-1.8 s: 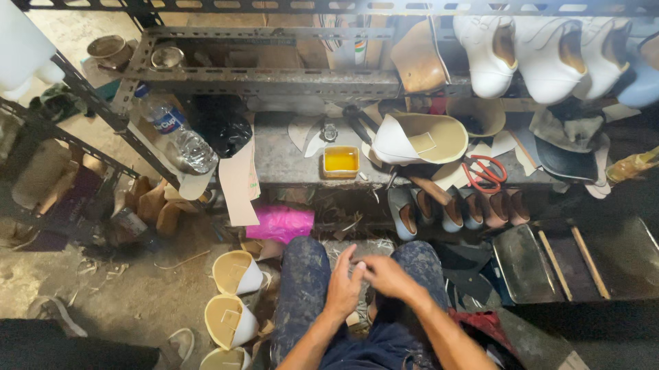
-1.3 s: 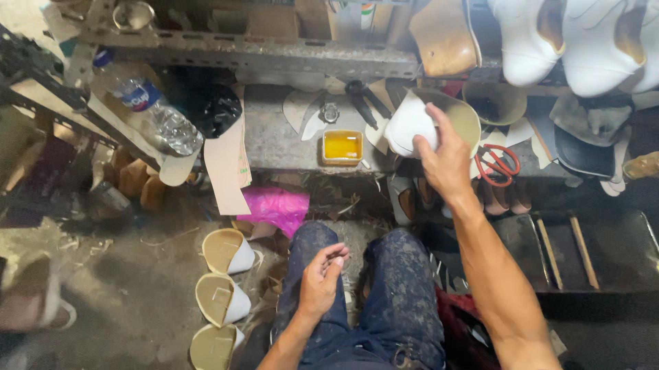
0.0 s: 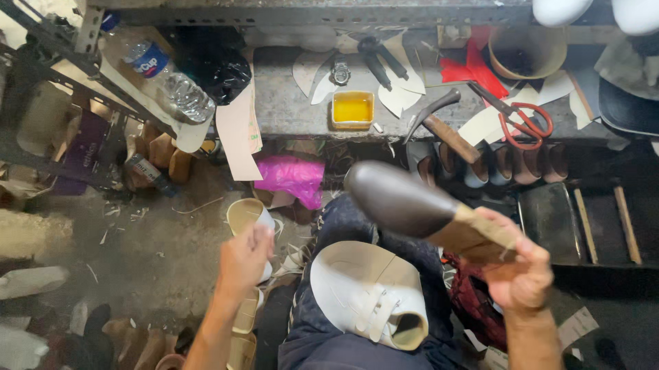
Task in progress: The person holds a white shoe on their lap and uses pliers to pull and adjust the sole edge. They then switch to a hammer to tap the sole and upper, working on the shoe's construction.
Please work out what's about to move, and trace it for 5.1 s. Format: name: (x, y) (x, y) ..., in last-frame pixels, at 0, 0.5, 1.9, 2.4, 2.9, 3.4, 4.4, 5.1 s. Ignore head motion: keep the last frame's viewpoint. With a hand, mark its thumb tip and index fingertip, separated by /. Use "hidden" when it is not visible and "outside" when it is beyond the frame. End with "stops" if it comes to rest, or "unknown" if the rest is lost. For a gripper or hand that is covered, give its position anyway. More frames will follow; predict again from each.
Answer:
white strap shoe upper: (366, 293) (366, 293) (366, 293) (366, 293) (366, 293) (359, 330) (368, 244) (362, 242)
wooden shoe last with dark toe: (427, 214) (390, 251) (376, 254) (373, 248) (367, 247) (367, 247) (377, 248) (371, 244)
wristwatch: (340, 73) (339, 79) (314, 94) (342, 77) (339, 73) hidden hidden hidden
left hand: (267, 232)/(271, 246) (336, 68)/(317, 91) (311, 81)/(313, 96) (342, 61)/(341, 75) (298, 95)/(299, 88) (272, 290)/(289, 274) (303, 245)/(306, 244) (298, 242)/(300, 244)
right hand: (521, 241)/(481, 213) (452, 251)/(427, 238) (437, 248)/(417, 236) (419, 237)/(410, 226) (421, 310)/(437, 267) outside/(425, 368) (410, 263)/(413, 238) (401, 258)/(403, 232)

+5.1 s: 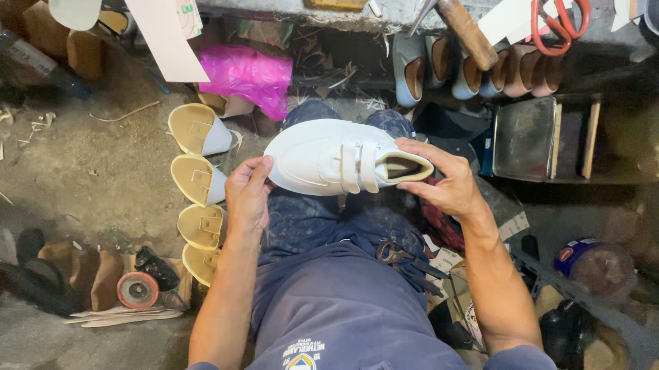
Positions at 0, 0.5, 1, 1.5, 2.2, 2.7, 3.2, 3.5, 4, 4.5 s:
wooden shoe last with dark toe: (355, 161) (357, 159) (353, 158) (354, 160) (342, 167) (345, 165) (348, 164) (348, 162) (354, 157) (353, 162)
right hand: (396, 182)/(402, 152) (394, 180)/(399, 155) (394, 181)/(396, 151) (395, 187)/(403, 135) (403, 188)/(415, 141) (398, 180)/(404, 149) stops

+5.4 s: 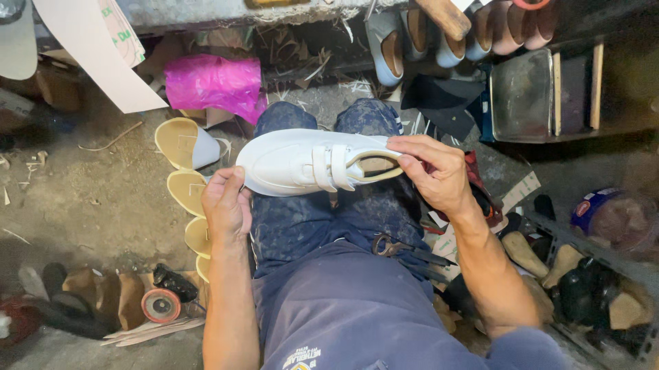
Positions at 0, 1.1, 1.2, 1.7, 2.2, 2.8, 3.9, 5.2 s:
white strap shoe upper: (317, 162) (319, 161) (319, 161) (323, 161) (321, 160) (322, 165) (378, 197) (327, 236)
wooden shoe last with dark toe: (325, 163) (328, 162) (328, 162) (332, 162) (330, 163) (330, 166) hidden (328, 242)
left hand: (238, 169)/(240, 173) (248, 169)/(247, 174) (249, 169)/(247, 176) (253, 169)/(254, 171) (244, 167)/(246, 169) (241, 169)/(241, 173) (288, 228)/(283, 206) (321, 221)/(322, 190)
right hand: (400, 156)/(390, 148) (389, 177)/(382, 144) (391, 175)/(383, 143) (382, 177)/(383, 146) (383, 175)/(387, 144) (390, 180)/(391, 146) (311, 225)/(304, 210) (411, 246)/(422, 242)

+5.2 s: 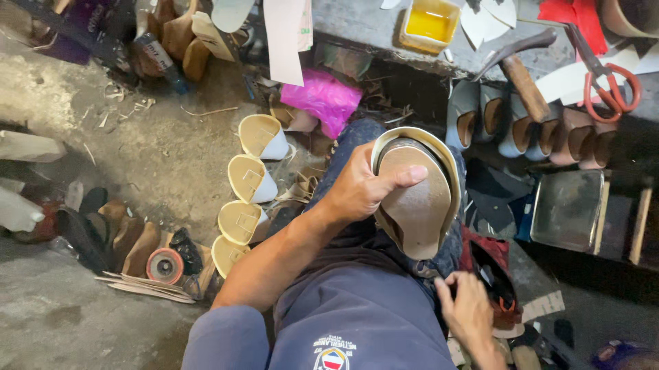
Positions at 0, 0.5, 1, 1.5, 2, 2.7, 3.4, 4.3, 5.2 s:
white strap shoe upper: (417, 190) (345, 120) (361, 149) (362, 154) (377, 151) (403, 197) (397, 167) (395, 163) (403, 181)
wooden shoe last with dark toe: (416, 195) (343, 128) (356, 159) (356, 162) (382, 163) (401, 197) hidden hidden (401, 181)
dark metal pincer pliers: (432, 277) (482, 288) (467, 197) (471, 196) (448, 236) (472, 301) (449, 242) (463, 285) (473, 285)
left hand: (423, 172)/(427, 155) (299, 78)/(305, 68) (302, 109)/(311, 81) (300, 116)/(316, 86) (400, 177)/(403, 141) (432, 237)/(449, 231) (418, 205)/(434, 171) (424, 201)/(433, 170) (426, 217)/(449, 209)
right hand: (439, 282)/(448, 285) (469, 282)/(458, 262) (435, 228)/(440, 169) (431, 228)/(439, 170) (435, 256)/(420, 243) (472, 332)/(455, 344) (449, 270)/(429, 256) (468, 323)/(442, 308) (479, 325)/(454, 311)

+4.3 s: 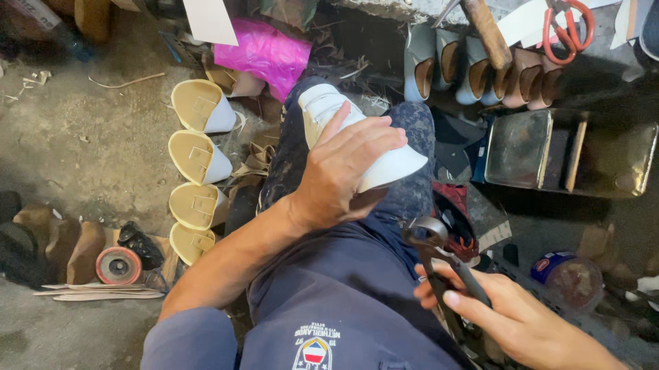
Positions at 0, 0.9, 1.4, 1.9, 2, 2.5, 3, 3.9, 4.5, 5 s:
white strap shoe upper: (358, 139) (369, 158) (351, 114) (340, 91) (343, 92) (340, 80) (354, 127) (375, 145) (369, 164) (371, 166)
dark metal pincer pliers: (441, 259) (448, 257) (407, 182) (394, 160) (398, 164) (387, 142) (404, 190) hidden hidden hidden
left hand: (394, 178)/(401, 143) (398, 196)/(421, 182) (371, 148)/(385, 107) (354, 129)/(367, 80) (363, 128)/(372, 81) (353, 117)/(365, 60) (375, 174)/(379, 112) (401, 197)/(400, 156) (390, 241)/(392, 227) (377, 245)/(405, 240)
right hand: (446, 292)/(419, 276) (455, 289)/(429, 276) (402, 213)/(387, 209) (398, 201)/(380, 205) (402, 201)/(403, 228) (381, 163)/(373, 170) (395, 210)/(399, 225) (443, 200)/(442, 176) (480, 23)/(493, 24) unknown

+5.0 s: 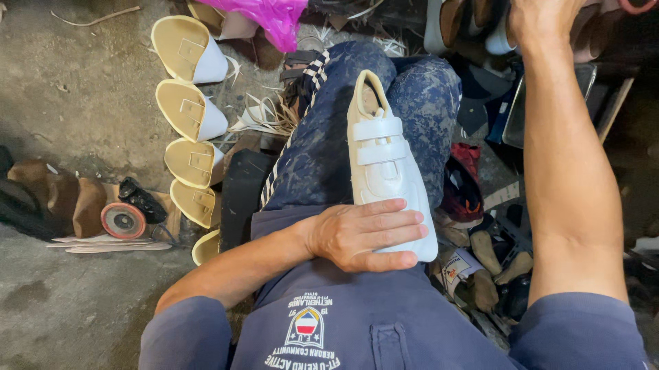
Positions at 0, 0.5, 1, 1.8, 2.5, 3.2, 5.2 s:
white strap shoe upper: (387, 170) (414, 175) (402, 150) (407, 148) (394, 145) (389, 146) (401, 147)
wooden shoe last with dark toe: (386, 166) (394, 160) (401, 154) (407, 151) (393, 148) (389, 148) (401, 149)
wooden-handled cobbler hammer: hidden hidden (548, 17) (504, 47) (471, 144) (430, 206) (430, 206)
left hand: (388, 261)/(421, 262) (436, 204)/(441, 143) (416, 108)/(410, 56) (420, 111)/(415, 54) (411, 75)/(418, 67) (405, 81)/(411, 65) (421, 87)/(422, 69)

